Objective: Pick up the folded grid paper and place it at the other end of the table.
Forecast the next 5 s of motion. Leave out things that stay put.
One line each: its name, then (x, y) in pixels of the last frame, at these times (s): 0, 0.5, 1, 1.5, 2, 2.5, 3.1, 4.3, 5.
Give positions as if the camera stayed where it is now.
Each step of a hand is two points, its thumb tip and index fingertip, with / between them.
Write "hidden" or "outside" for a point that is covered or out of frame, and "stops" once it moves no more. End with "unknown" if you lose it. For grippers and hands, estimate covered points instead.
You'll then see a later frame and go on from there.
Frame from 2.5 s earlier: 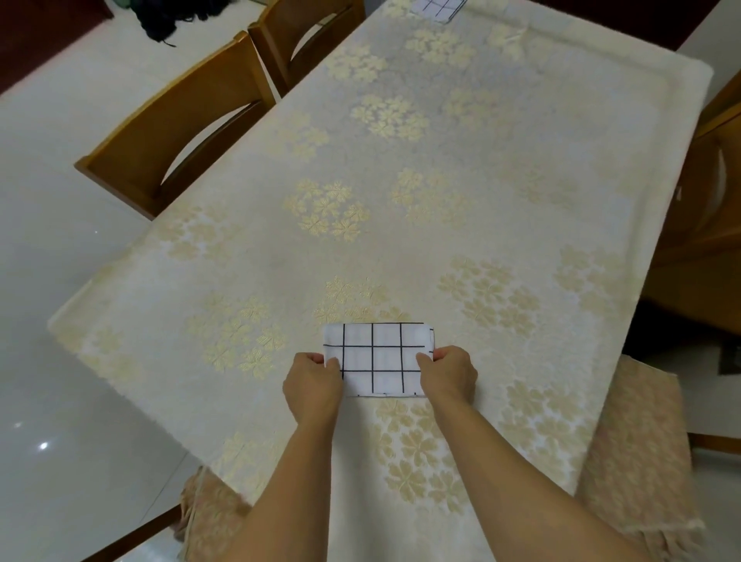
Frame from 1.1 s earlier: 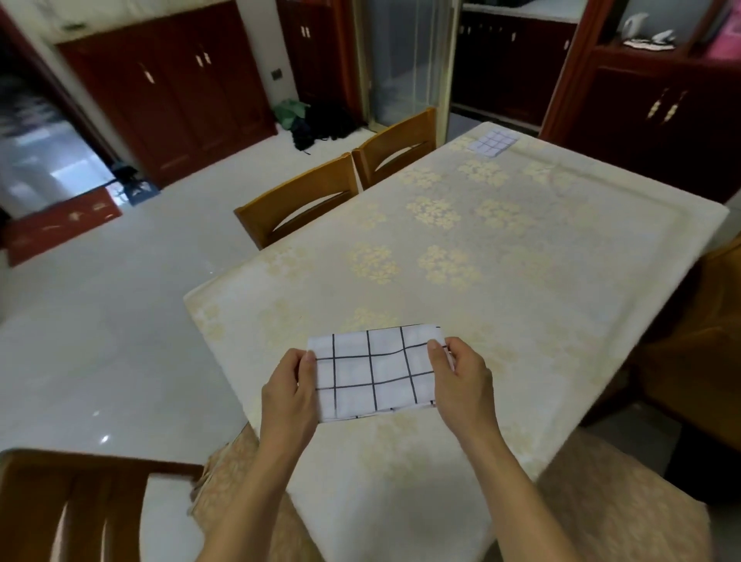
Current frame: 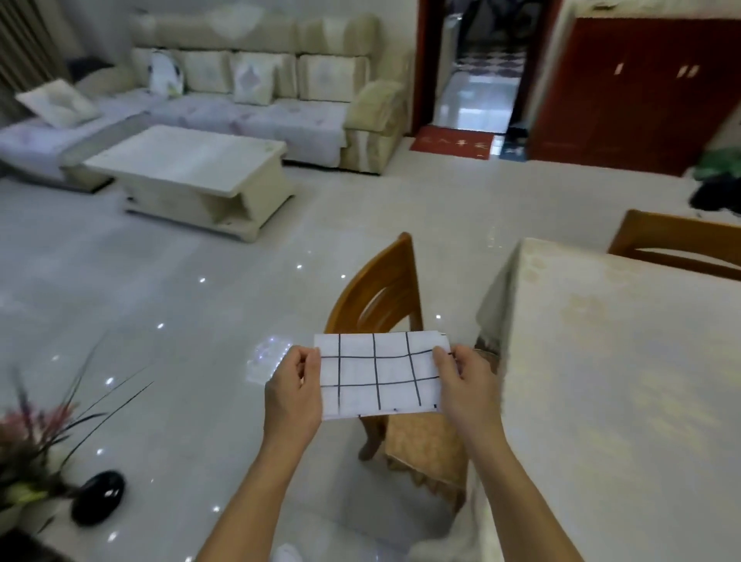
folded white grid paper: (380, 374) (189, 347) (151, 301) (210, 217) (267, 183) (323, 142) (384, 136) (570, 126) (668, 126)
left hand: (311, 351)/(320, 368) (125, 343)/(131, 358) (98, 298)/(105, 310) (171, 211)/(175, 220) (238, 173)/(239, 181) (303, 131)/(302, 137) (370, 122)/(369, 127) (560, 112)/(556, 116) (661, 112)/(656, 116)
right hand: (439, 347)/(431, 360) (242, 315)/(240, 340) (197, 276)/(201, 297) (249, 205)/(251, 216) (301, 177)/(300, 186) (350, 138)/(347, 150) (407, 139)/(402, 142) (597, 132)/(590, 135) (695, 134)/(689, 136)

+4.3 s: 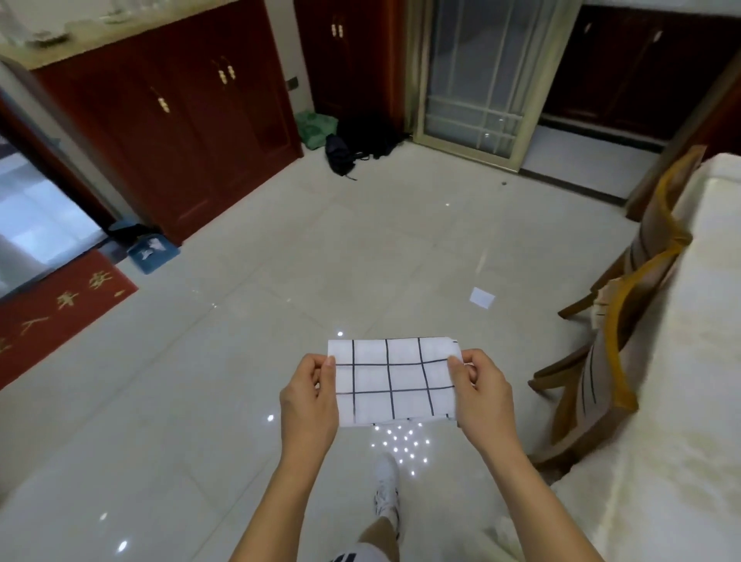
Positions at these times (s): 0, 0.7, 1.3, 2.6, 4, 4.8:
folded white grid paper: (394, 381) (448, 221) (538, 128) (610, 73) outside outside
left hand: (328, 362)/(336, 379) (404, 208)/(407, 219) (495, 123)/(498, 132) (585, 64)/(583, 71) outside outside
right hand: (454, 358)/(449, 372) (496, 225)/(489, 230) (575, 135)/(569, 139) (644, 78)/(638, 82) outside outside

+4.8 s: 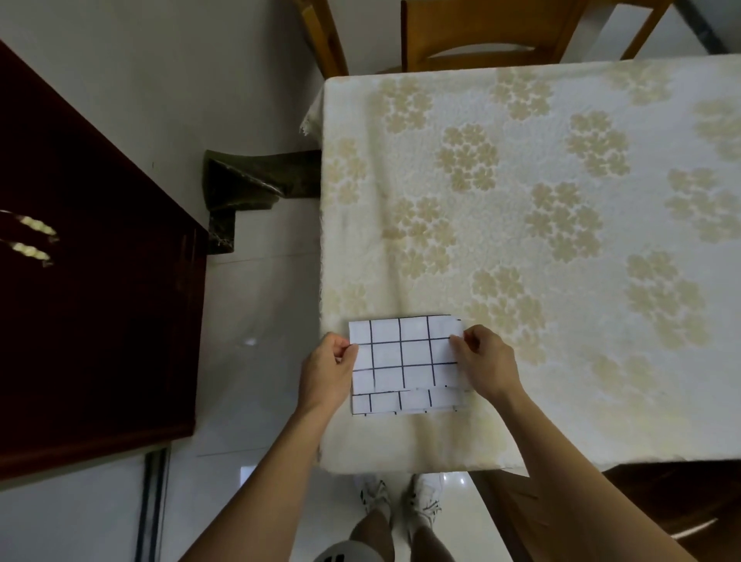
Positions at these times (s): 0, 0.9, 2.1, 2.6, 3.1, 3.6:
folded white grid paper: (405, 355) (404, 360) (407, 384) stops
left hand: (351, 349)/(350, 355) (380, 433)/(367, 383) (396, 481)/(374, 428) (396, 471)/(369, 423) (396, 460)/(370, 411) (394, 460)/(368, 413)
right hand: (457, 338)/(464, 352) (437, 430)/(441, 378) (437, 470)/(451, 417) (429, 464)/(444, 408) (433, 450)/(450, 398) (435, 461)/(449, 405)

